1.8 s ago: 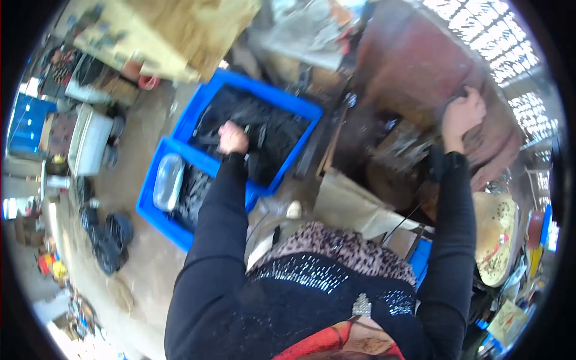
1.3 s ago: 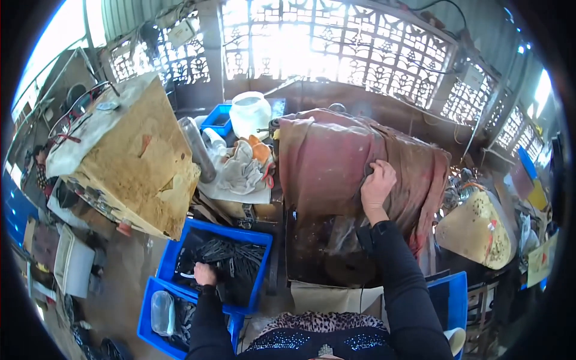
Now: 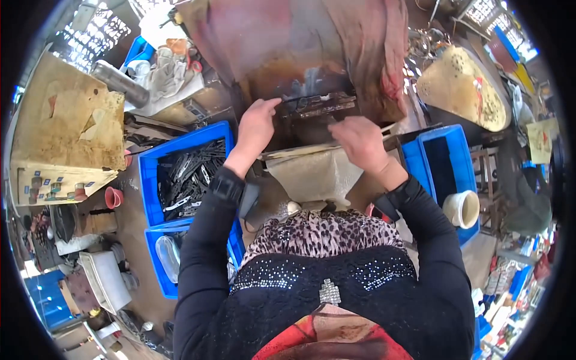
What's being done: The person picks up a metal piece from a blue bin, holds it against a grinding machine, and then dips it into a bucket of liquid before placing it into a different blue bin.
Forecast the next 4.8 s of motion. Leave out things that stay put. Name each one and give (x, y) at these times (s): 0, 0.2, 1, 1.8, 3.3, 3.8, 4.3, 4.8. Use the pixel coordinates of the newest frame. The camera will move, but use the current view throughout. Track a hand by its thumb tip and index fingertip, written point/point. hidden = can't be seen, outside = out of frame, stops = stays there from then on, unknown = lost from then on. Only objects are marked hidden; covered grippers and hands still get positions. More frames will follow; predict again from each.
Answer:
metal clamp jig with lever handle: (326, 110) (335, 126) (335, 127) (335, 127) (330, 122) (311, 96) (311, 82) (313, 84)
bunch of dark metal strips: hidden hidden (330, 111) (337, 92) (346, 179) (335, 72) (305, 23) (341, 62)
dark flat metal strip: (292, 98) (290, 101) (300, 96) (318, 110) (317, 109) hidden hidden hidden
left hand: (271, 112)/(279, 102) (290, 119)/(290, 114) (285, 114)/(283, 115) (311, 122)/(312, 102) (292, 115)/(304, 109) (267, 127)/(271, 110) (265, 128)/(272, 107) (266, 132)/(272, 112)
right hand: (340, 136)/(335, 128) (344, 173)/(340, 169) (336, 117)/(336, 113) (329, 101)/(331, 111) (350, 184)/(346, 172) (327, 79)/(332, 71) (300, 29)/(305, 25) (338, 66)/(341, 69)

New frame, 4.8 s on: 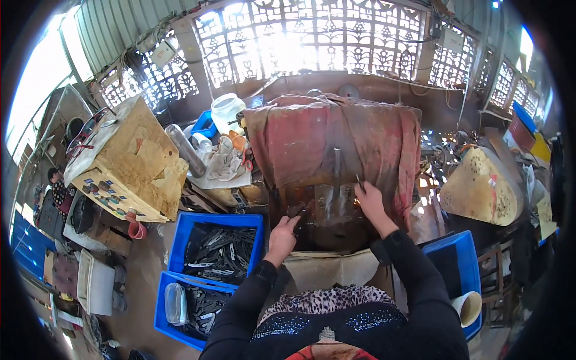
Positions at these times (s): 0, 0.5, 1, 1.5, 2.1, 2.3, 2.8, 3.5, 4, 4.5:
bunch of dark metal strips: (360, 183) (370, 216) (371, 216) (372, 216) (372, 215) (372, 215) (372, 216) (372, 216) stops
right hand: (357, 187)/(359, 189) (370, 224)/(372, 228) stops

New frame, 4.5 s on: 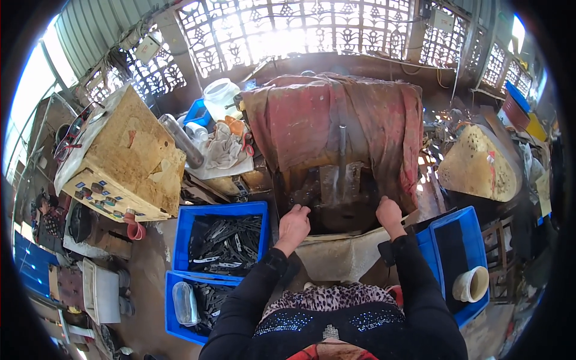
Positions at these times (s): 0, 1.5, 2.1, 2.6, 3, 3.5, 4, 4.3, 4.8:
bunch of dark metal strips: (382, 193) (318, 112) (319, 113) (319, 112) (319, 113) (319, 112) (320, 111) (320, 111) (329, 128)
right hand: (381, 203)/(383, 206) (323, 114)/(327, 113) stops

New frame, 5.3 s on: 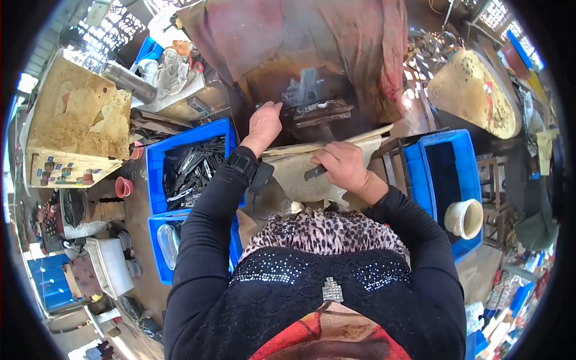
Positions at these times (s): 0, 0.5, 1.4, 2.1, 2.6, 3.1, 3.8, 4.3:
metal clamp jig with lever handle: (323, 114) (327, 119) (344, 110) (344, 110) (327, 120) (323, 119) (307, 88) (305, 86)
bunch of dark metal strips: (316, 172) (313, 165) (317, 98) (348, 124) (348, 168) (338, 179) (304, 30) (321, 37)
dark flat metal strip: hidden hidden hidden (294, 101) (308, 109) (314, 109) hidden hidden
left hand: (276, 113)/(280, 106) (284, 118)/(282, 120) (303, 122)/(295, 126) (283, 111)/(290, 101) (289, 116)/(301, 109) (285, 114)/(298, 108) (282, 129)/(280, 120) (280, 128)/(277, 122)
right hand: (319, 161)/(320, 157) (317, 167)/(318, 162) (309, 100)/(308, 94) (343, 133)/(339, 134) (340, 177)/(337, 166) (344, 185)/(336, 171) (297, 33)/(302, 28) (312, 42)/(317, 39)

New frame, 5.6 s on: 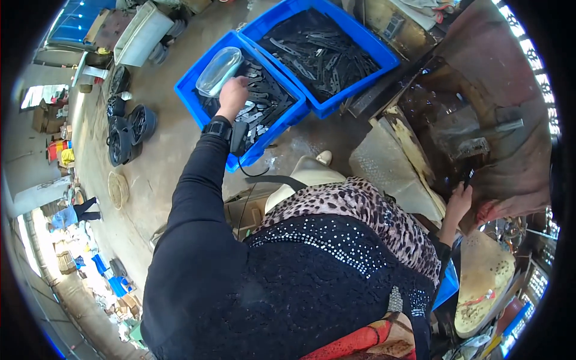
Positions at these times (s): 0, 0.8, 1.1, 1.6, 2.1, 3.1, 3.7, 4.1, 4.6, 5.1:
metal clamp jig with lever handle: (464, 133) (464, 133) (464, 133) (464, 133) (464, 133) (461, 129) (466, 125) stops
bunch of dark metal strips: (468, 179) (468, 180) (468, 178) (463, 170) (461, 175) (517, 75) stops
left hand: (245, 85)/(248, 78) (252, 91)/(252, 92) (252, 93)/(252, 93) (242, 101)/(240, 104) (339, 80)/(345, 70) (419, 117)/(411, 113) (409, 114)/(413, 110) (407, 108)/(431, 107) (402, 113)/(411, 116) (402, 112)/(408, 115)
right hand: (461, 183)/(460, 188) (462, 186)/(463, 188) (463, 184)/(465, 186) (455, 177)/(452, 178) (452, 180)/(451, 178) (515, 79)/(520, 85) stops

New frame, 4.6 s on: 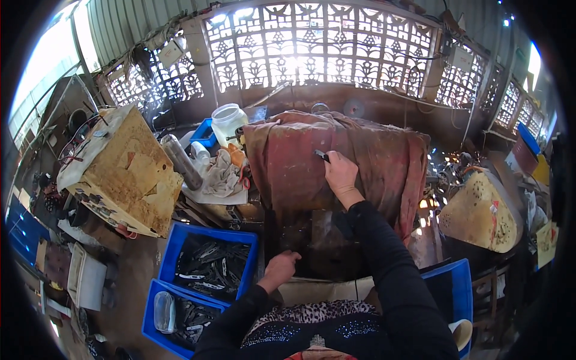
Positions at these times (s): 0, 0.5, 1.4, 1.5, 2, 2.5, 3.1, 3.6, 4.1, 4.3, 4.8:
metal clamp jig with lever handle: (327, 228) (326, 228) (326, 228) (326, 227) (325, 229) (331, 247) (348, 271) (349, 285) stops
bunch of dark metal strips: (322, 156) (323, 155) (324, 155) (324, 154) (322, 156) (330, 190) (316, 305) (337, 282) (349, 247) (344, 246) (366, 237)
dark flat metal strip: hidden hidden hidden hidden hidden hidden (328, 246) (318, 241) (327, 237) (341, 246) (365, 236)
dark flat metal strip: hidden hidden hidden hidden hidden (289, 235) hidden hidden hidden hidden (311, 232)
left hand: (293, 263)/(300, 259) (292, 262)/(298, 258) (290, 263)/(297, 253) (291, 263)/(297, 253) (290, 264)/(297, 256) (287, 253)/(294, 245) (305, 246)/(304, 246) (299, 249)/(297, 250) (319, 255)/(311, 257) (329, 261)/(320, 262) (304, 247)/(309, 222)
right hand: (326, 160)/(330, 158) (326, 159)/(330, 158) (327, 160)/(331, 158) (327, 159)/(331, 158) (326, 160)/(330, 158) (330, 195)/(335, 191) (325, 302)/(324, 299) (331, 284)/(332, 280) (343, 250)/(341, 243) (338, 248)/(337, 242) (361, 247)/(359, 242)

